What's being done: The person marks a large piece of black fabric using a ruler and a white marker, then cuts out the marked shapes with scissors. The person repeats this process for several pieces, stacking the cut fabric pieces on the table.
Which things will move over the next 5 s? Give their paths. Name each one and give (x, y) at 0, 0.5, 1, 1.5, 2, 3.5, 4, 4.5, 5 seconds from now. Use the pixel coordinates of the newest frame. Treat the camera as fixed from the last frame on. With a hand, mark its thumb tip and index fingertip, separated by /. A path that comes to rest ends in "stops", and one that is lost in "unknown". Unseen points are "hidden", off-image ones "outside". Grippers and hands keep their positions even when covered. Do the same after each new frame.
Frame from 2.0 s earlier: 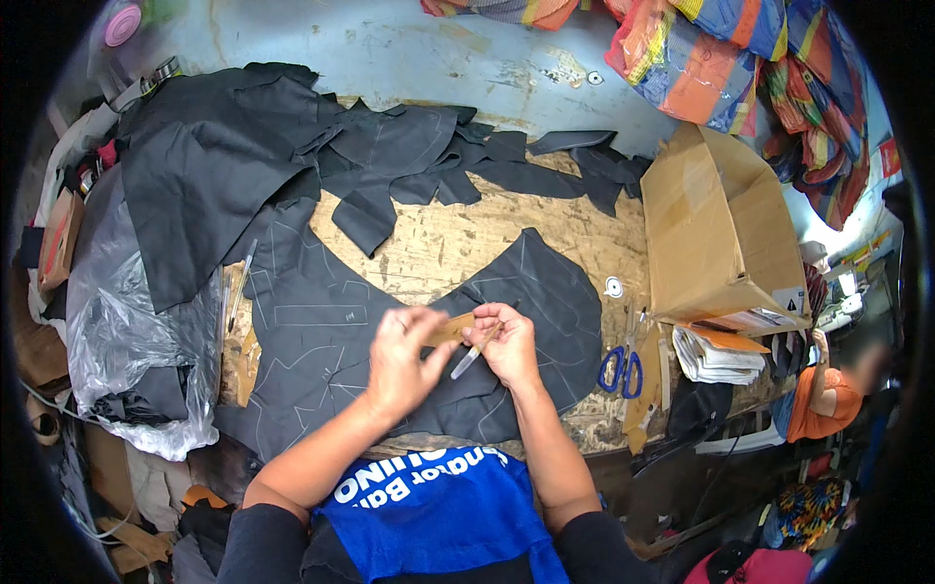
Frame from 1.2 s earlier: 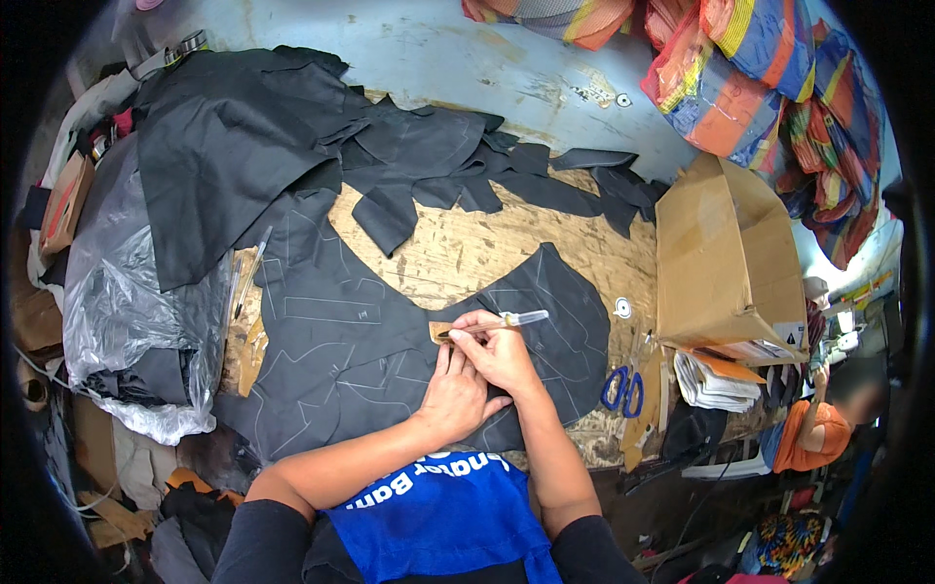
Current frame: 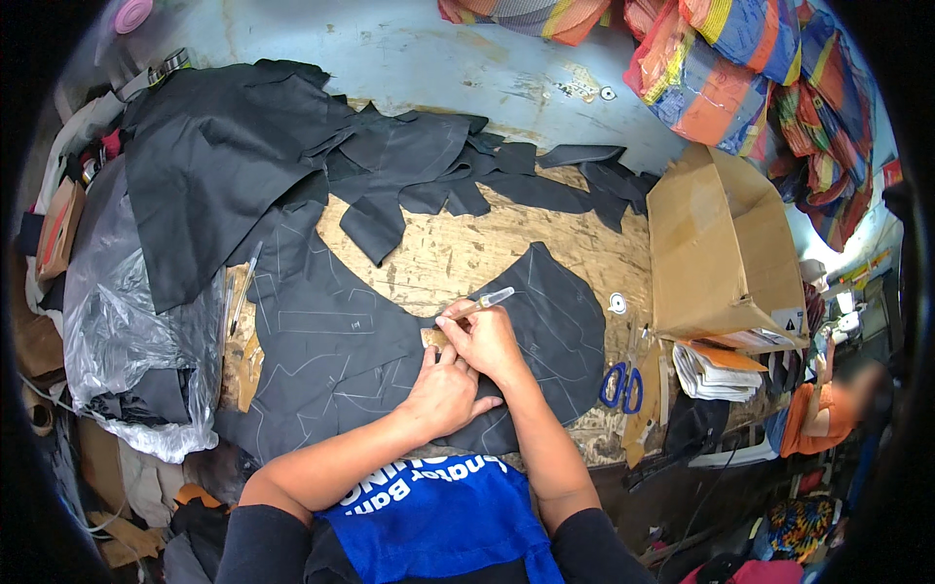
small brown cardboard template: (434, 339) (436, 340) (437, 341) (451, 344) (453, 347) hidden (478, 371) (481, 370) (468, 390)
white marker pen: (481, 304) (532, 308) (429, 339) (509, 313) (564, 324) (541, 367) (460, 382) (488, 395) (549, 383)
left hand: (496, 401)/(471, 353) (484, 333)/(473, 336) (478, 294)/(473, 311) (477, 302)/(469, 314) (487, 407)/(478, 365) (493, 389)/(486, 367) (488, 333)/(482, 344) (485, 325)/(481, 334) (466, 431)/(476, 396)
right hand: (445, 319)/(451, 318) (491, 312)/(492, 317) (439, 352)/(445, 345) (473, 335)/(478, 334) (520, 313)/(516, 306) (502, 358)/(505, 359) (447, 390)/(453, 384) (448, 387)/(452, 380) (499, 374)/(497, 371)

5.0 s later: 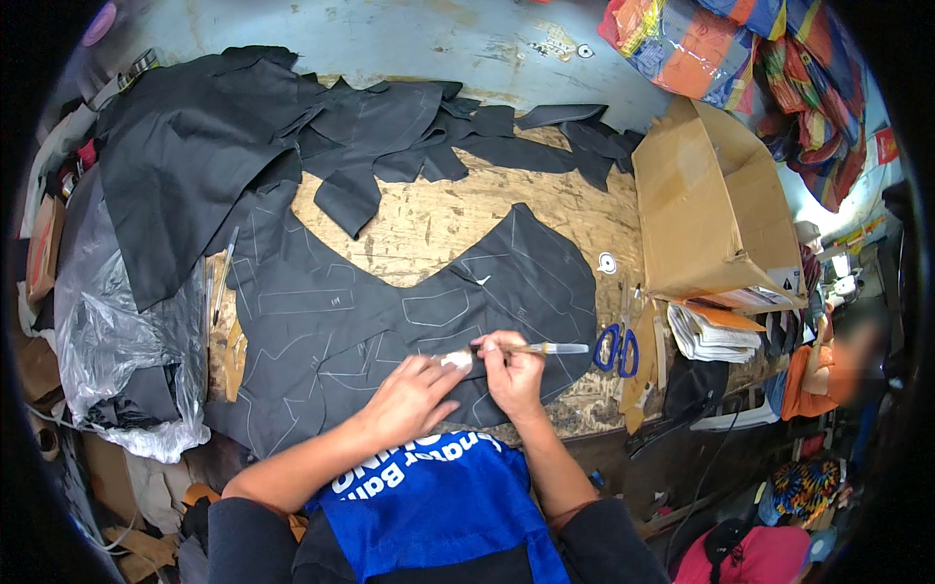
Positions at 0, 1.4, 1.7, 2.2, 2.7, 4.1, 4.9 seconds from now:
small brown cardboard template: (456, 361) (428, 399) (429, 398) (413, 399) (648, 338) hidden hidden
white marker pen: (539, 349) (497, 306) (497, 308) (471, 419) (676, 385) (582, 279) (818, 186)
medium black fabric piece with traced outlines: (497, 307) (497, 307) (497, 307) (497, 307) (497, 307) (484, 264) (641, 195)
left hand: (456, 404)/(464, 366) (427, 418)/(429, 406) (427, 419)/(427, 405) (417, 413)/(412, 388) (422, 413)/(413, 383) (355, 352)/(329, 335) (468, 301)/(463, 236)
right hand: (487, 342)/(485, 339) (454, 307)/(450, 311) (454, 306)/(450, 309) (425, 392)/(425, 381) (654, 352)/(671, 346) (578, 272)/(580, 258) (766, 152)/(778, 127)

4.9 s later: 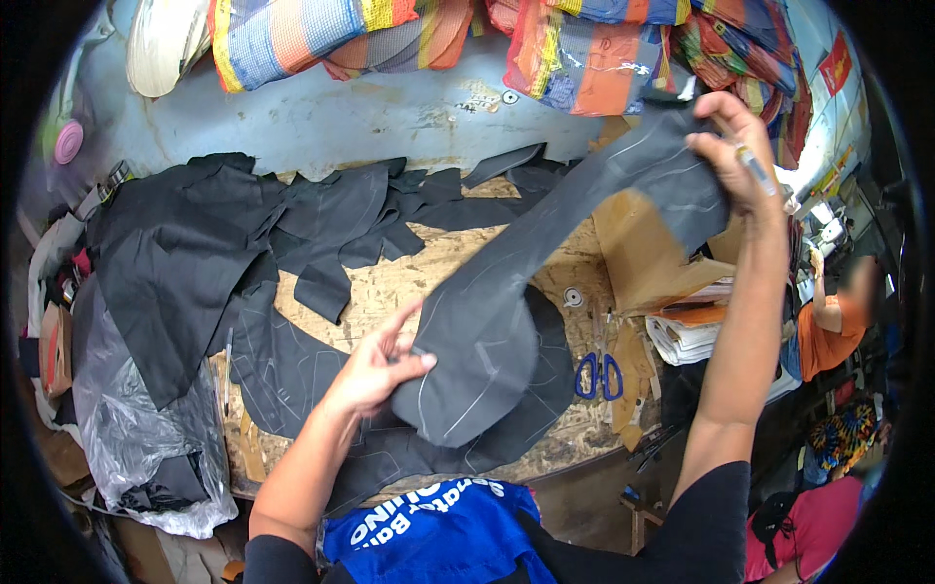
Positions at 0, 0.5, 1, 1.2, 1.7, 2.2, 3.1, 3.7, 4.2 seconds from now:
white marker pen: (749, 164) (544, 330) (734, 245) (673, 280) (537, 344) (542, 322) (550, 304) (556, 290) (566, 282)
medium black fabric piece with traced outlines: (533, 255) (480, 361) (643, 218) (715, 162) hidden hidden hidden hidden hidden
large marked black fabric with a hole: (377, 445) (377, 445) (377, 445) (377, 445) (377, 445) (397, 400) (327, 327) (407, 362) (409, 362)
left hand: (433, 368)/(422, 309) (450, 427)/(442, 386) (362, 428)/(346, 402) (305, 435)/(285, 418) (282, 403)/(232, 390) (259, 372)/(250, 371) (162, 240)/(165, 228) (266, 322)/(271, 314) (263, 328)/(269, 318)
right hand: (686, 150)/(692, 120) (512, 323)/(529, 308) (717, 198)/(736, 195) (763, 177)/(776, 192) (547, 319)/(561, 307) (544, 324)/(561, 308) (662, 179)/(668, 166) (561, 269)/(563, 266) (575, 263)/(578, 260)

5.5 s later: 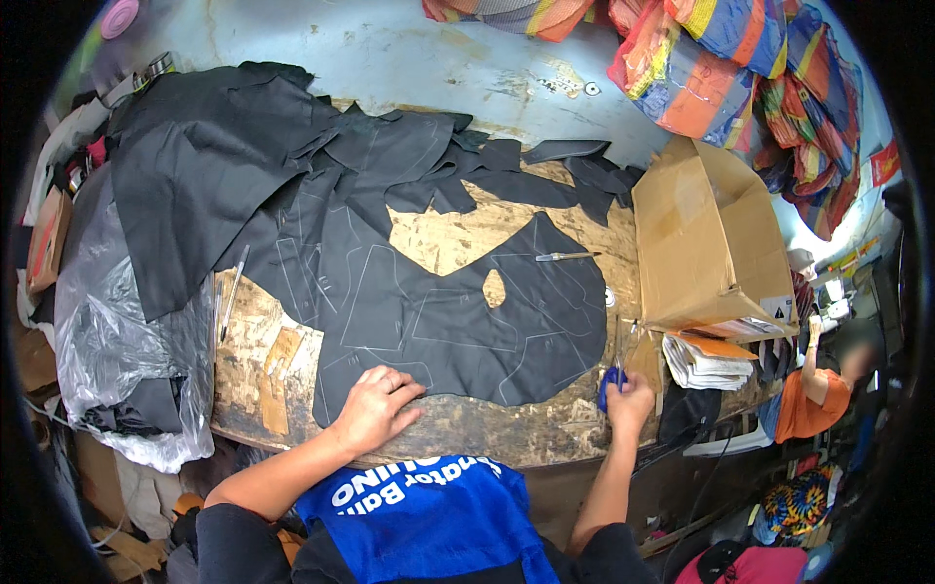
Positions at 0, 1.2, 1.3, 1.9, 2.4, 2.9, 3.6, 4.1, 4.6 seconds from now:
blue-handled scissors: (614, 377) (480, 414) (482, 413) (461, 420) (411, 411) (411, 389) (441, 349) (617, 334) hidden
large marked black fabric with a hole: (446, 321) (446, 321) (446, 321) (442, 329) (442, 326) (446, 318) (560, 308) stops
black fabric section with traced outlines: hidden hidden hidden hidden hidden hidden (340, 292) (455, 298) (452, 324)
left hand: (421, 414)/(420, 391) (417, 417)/(421, 407) (416, 417)/(420, 406) (402, 394)/(406, 391) (380, 382)/(390, 379) (368, 390)/(376, 384) (323, 385)/(328, 374) (544, 340)/(546, 327) (538, 408)/(540, 360)
right hand: (613, 382)/(627, 374) (475, 437)/(497, 445) (475, 437)/(500, 440) (447, 420)/(455, 445) (404, 398)/(391, 428) (401, 371)/(387, 401) (431, 341)/(422, 376) (604, 338)/(622, 346) (575, 261)/(573, 254)

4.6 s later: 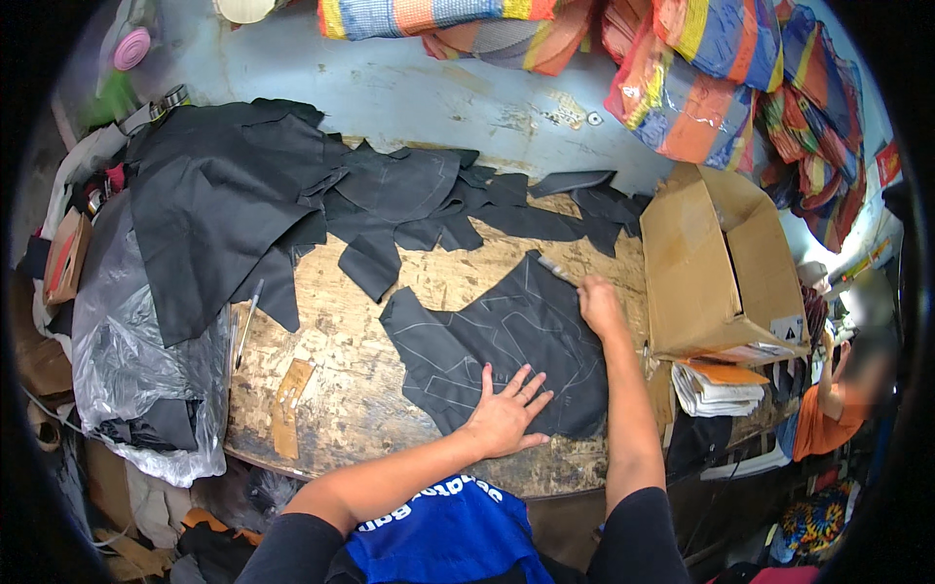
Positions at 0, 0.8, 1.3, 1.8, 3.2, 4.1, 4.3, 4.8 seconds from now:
white marker pen: (562, 273) (591, 260) (637, 252) (676, 246) (550, 332) stops
blue-handled scissors: hidden hidden (621, 363) (621, 363) (621, 360) (481, 430) (476, 419) (470, 416)
large marked black fabric with a hole: (555, 336) (535, 329) (754, 254) hidden hidden hidden hidden hidden
black fabric section with traced outlines: (460, 358) (494, 361) (754, 254) hidden hidden hidden hidden hidden
small black fabric piece with a curved outline: (392, 193) (392, 193) (406, 223) (451, 348) (462, 359) (476, 359) stops
left hand: (544, 439)/(547, 392) (468, 334)/(456, 324) (400, 264)/(377, 243) (389, 407)/(384, 360) (414, 383)/(390, 355) (433, 380)/(432, 376) (431, 380)/(431, 376) (426, 398)/(430, 389)
right hand: (583, 292)/(581, 286) (585, 301)/(589, 277) (791, 267)/(803, 291) (661, 253)/(676, 258) (616, 376)/(631, 369) (475, 473)/(463, 455) (463, 443)/(467, 452) (452, 438)/(473, 450)

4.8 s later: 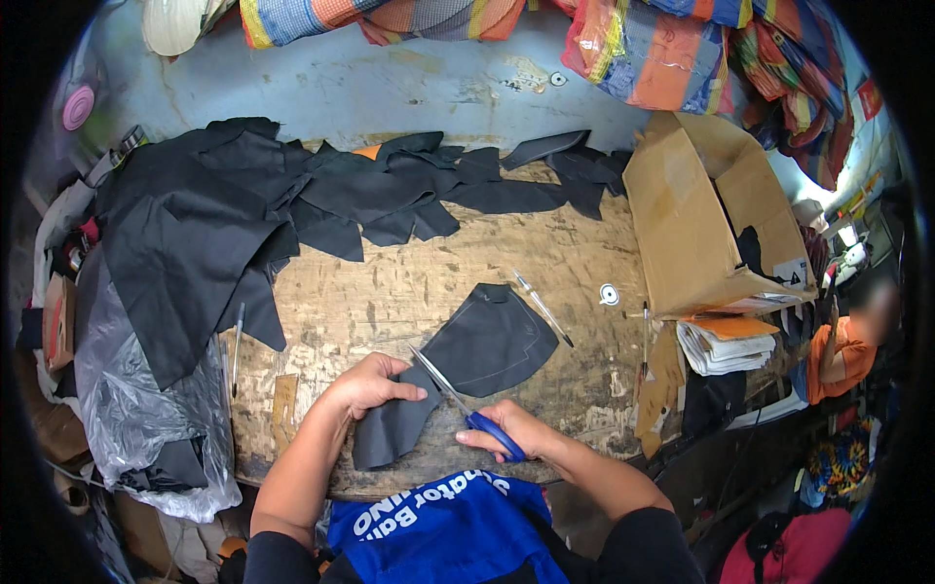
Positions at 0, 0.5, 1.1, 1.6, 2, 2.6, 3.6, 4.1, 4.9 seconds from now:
white marker pen: (542, 308) (542, 308) (541, 292) (582, 261) (567, 271) (535, 291) (703, 368) (597, 313) (498, 323)
blue-handled scissors: (467, 412) (621, 325) stops
small black fabric piece with a curved outline: (470, 350) (486, 348) (486, 348) (527, 307) (729, 190) hidden hidden hidden hidden
small black fabric scrap: (392, 423) (365, 196) hidden hidden hidden hidden hidden hidden hidden
long black fabric strip: hidden hidden (366, 195) (379, 243) (351, 245) (399, 301) (438, 321) (419, 351) (424, 303)
left hand: (423, 397)/(427, 386) (373, 184)/(341, 196) (359, 187)/(358, 181) (354, 266)/(360, 193) (284, 224)/(323, 197) (312, 306)/(350, 253) (228, 318)/(279, 285) (305, 332)/(306, 318) (330, 287)/(338, 265)
right hand: (455, 435)/(479, 443) (614, 329)/(633, 341) (544, 325)/(556, 320) (567, 302)/(566, 281) (770, 218)/(779, 194) (509, 298)/(487, 296) (618, 317)/(644, 288) (559, 327)/(569, 318) (484, 310)/(493, 285)

